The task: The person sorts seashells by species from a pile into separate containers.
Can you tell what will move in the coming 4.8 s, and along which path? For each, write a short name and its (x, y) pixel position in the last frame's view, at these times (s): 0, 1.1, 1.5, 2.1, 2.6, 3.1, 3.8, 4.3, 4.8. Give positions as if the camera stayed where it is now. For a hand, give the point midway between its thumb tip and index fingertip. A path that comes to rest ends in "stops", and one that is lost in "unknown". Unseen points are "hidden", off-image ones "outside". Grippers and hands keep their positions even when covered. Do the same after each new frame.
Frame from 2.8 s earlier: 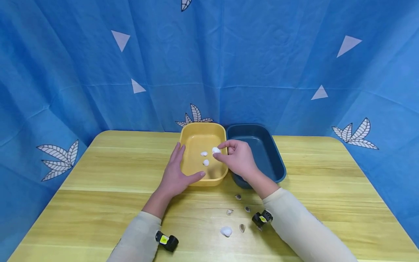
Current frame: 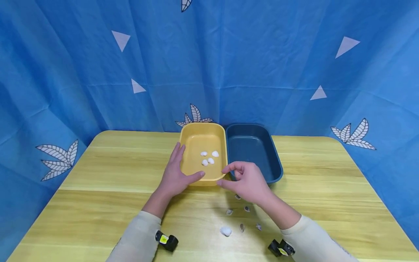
large white clam shell: (225, 231) (225, 231) (225, 231) (226, 230) (225, 228) (225, 217) (217, 191) (214, 166) (210, 148)
right hand: (221, 178) (228, 226) (229, 232) (229, 231) (228, 229) (229, 218) (222, 192) (217, 167) (213, 149)

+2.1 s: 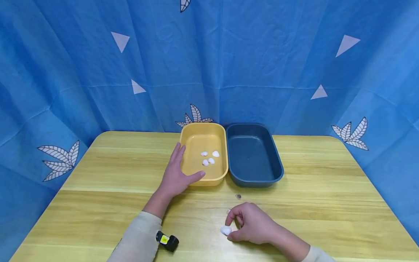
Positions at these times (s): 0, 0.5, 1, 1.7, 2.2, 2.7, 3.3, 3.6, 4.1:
large white clam shell: (226, 230) (225, 228) (225, 217) (217, 191) (214, 166) (209, 148) (205, 139) (202, 139) (200, 142)
right hand: (229, 232) (228, 230) (228, 218) (221, 192) (216, 167) (212, 149) (208, 141) (205, 140) (203, 144)

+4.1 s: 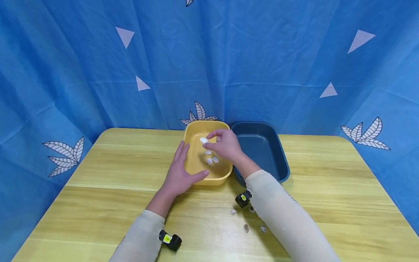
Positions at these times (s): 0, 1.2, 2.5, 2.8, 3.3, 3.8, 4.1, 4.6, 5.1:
large white clam shell: (204, 140) (208, 161) stops
right hand: (207, 142) (214, 144) (231, 174) (236, 184) (241, 195) (244, 200) (244, 199) (242, 200) (242, 203)

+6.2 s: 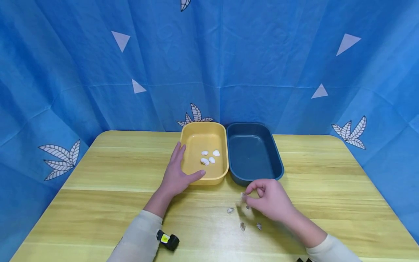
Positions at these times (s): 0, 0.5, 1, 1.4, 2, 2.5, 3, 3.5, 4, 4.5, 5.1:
small brown conch shell: (243, 196) (251, 172) (256, 147) (255, 144) (251, 149) (250, 155) stops
right hand: (245, 195) (253, 173) (258, 148) (257, 145) (255, 145) (257, 150) (255, 170) (252, 189) (251, 201) (250, 204) (250, 206)

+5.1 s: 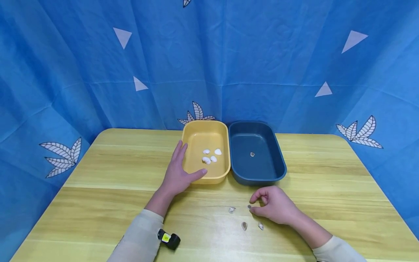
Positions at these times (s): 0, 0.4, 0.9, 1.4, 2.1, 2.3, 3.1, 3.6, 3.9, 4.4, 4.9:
small grey-brown conch shell: (249, 207) (249, 207) (250, 208) (248, 208) (250, 209) (250, 209) (255, 187) (255, 160) (252, 149) (248, 143) (248, 144)
right hand: (252, 206) (251, 207) (250, 209) (250, 209) (250, 210) (250, 210) (256, 188) (256, 160) (253, 149) (249, 142) (249, 144)

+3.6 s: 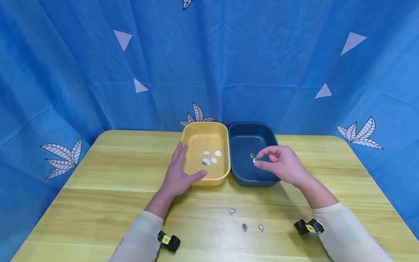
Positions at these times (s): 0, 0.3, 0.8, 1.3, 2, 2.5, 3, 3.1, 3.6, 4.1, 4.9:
small grey-brown conch shell: (255, 161) (252, 150) (248, 144) (248, 145) (251, 159) stops
right hand: (256, 161) (253, 150) (249, 143) (249, 145) (251, 144) (259, 158) (262, 179) (262, 183) (262, 202) (264, 218) (263, 224)

